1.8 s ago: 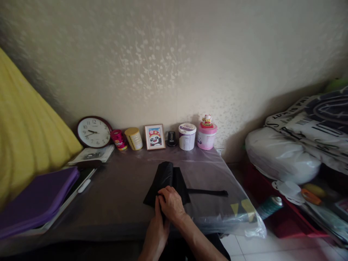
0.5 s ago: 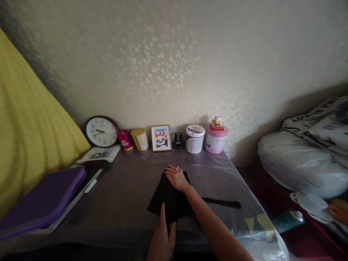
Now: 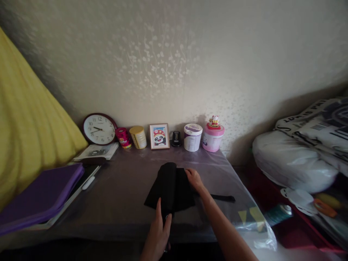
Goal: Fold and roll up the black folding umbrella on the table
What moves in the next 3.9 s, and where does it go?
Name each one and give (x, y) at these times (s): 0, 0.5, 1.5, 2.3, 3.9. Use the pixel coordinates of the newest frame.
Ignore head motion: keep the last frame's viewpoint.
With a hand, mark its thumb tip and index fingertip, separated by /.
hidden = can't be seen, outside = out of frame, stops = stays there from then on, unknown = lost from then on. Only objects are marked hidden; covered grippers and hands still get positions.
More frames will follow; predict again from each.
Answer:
black folding umbrella: (169, 190) (167, 191) (167, 190) (168, 189) (184, 182)
left hand: (169, 212)/(159, 200) (168, 211)/(158, 200) (169, 211)/(158, 199) (171, 217)/(164, 200) (192, 212)/(190, 207)
right hand: (187, 171)/(184, 170) (179, 179)/(180, 172) (168, 183)/(165, 184) (167, 181)/(177, 173) (184, 175)/(185, 169)

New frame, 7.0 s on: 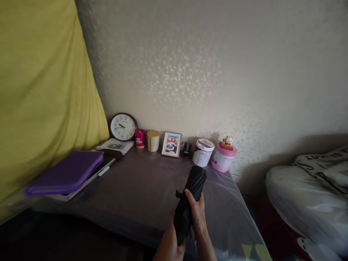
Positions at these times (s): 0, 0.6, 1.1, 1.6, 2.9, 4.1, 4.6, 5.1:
black folding umbrella: (189, 203) (188, 204) (188, 203) (186, 201) (178, 201) stops
left hand: (185, 240)/(176, 213) (184, 241)/(177, 212) (187, 242)/(184, 218) (184, 235)/(174, 205) (167, 233)/(168, 204) (162, 233)/(172, 207) (164, 234)/(166, 205) (161, 230)/(169, 207)
right hand: (188, 189)/(192, 187) (188, 190)/(190, 187) (189, 191)/(187, 190) (186, 191)/(192, 186) (186, 204)/(184, 201) (181, 197)/(179, 196) (194, 198)/(191, 200) (174, 196)/(174, 191)

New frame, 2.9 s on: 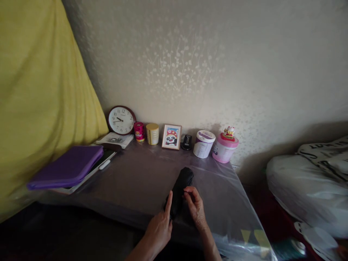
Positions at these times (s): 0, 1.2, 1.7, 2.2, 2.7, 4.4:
left hand: (169, 222)/(169, 195) (164, 222)/(173, 197) (166, 222)/(167, 195) (163, 219)/(170, 198) (165, 219)/(170, 198) (156, 211)/(158, 189)
right hand: (187, 194)/(186, 192) (182, 188)/(180, 187) (195, 189)/(192, 190) (175, 187)/(175, 183) (177, 187)/(175, 186) (206, 202)/(203, 199)

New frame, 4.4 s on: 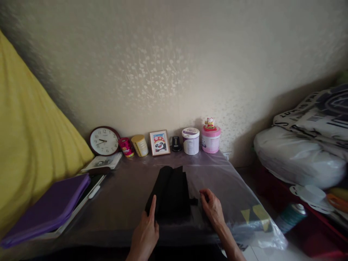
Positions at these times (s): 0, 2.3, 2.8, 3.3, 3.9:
black folding umbrella: (170, 194) hidden (182, 188) (186, 189) (187, 194)

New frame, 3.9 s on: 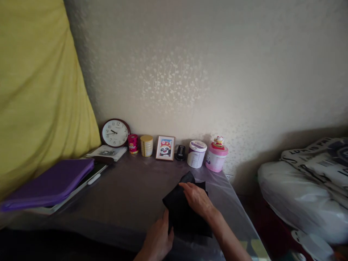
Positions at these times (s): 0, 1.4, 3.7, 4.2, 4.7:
left hand: (171, 227)/(169, 205) (171, 234)/(176, 207) (173, 228)/(167, 204) stops
right hand: (187, 190)/(180, 184) (175, 185)/(173, 185) unknown

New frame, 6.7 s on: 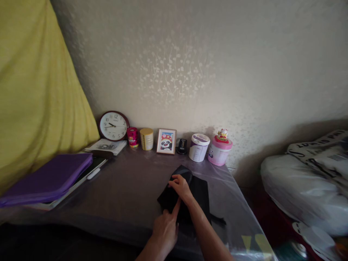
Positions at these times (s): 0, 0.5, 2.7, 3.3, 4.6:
left hand: (174, 224)/(178, 200) (173, 221)/(171, 199) (175, 218)/(167, 202) (173, 220)/(165, 204) (173, 220)/(168, 200)
right hand: (170, 182)/(170, 177) (175, 192)/(171, 189) (186, 179)/(186, 175) (172, 181)/(176, 175) (180, 171)/(177, 169)

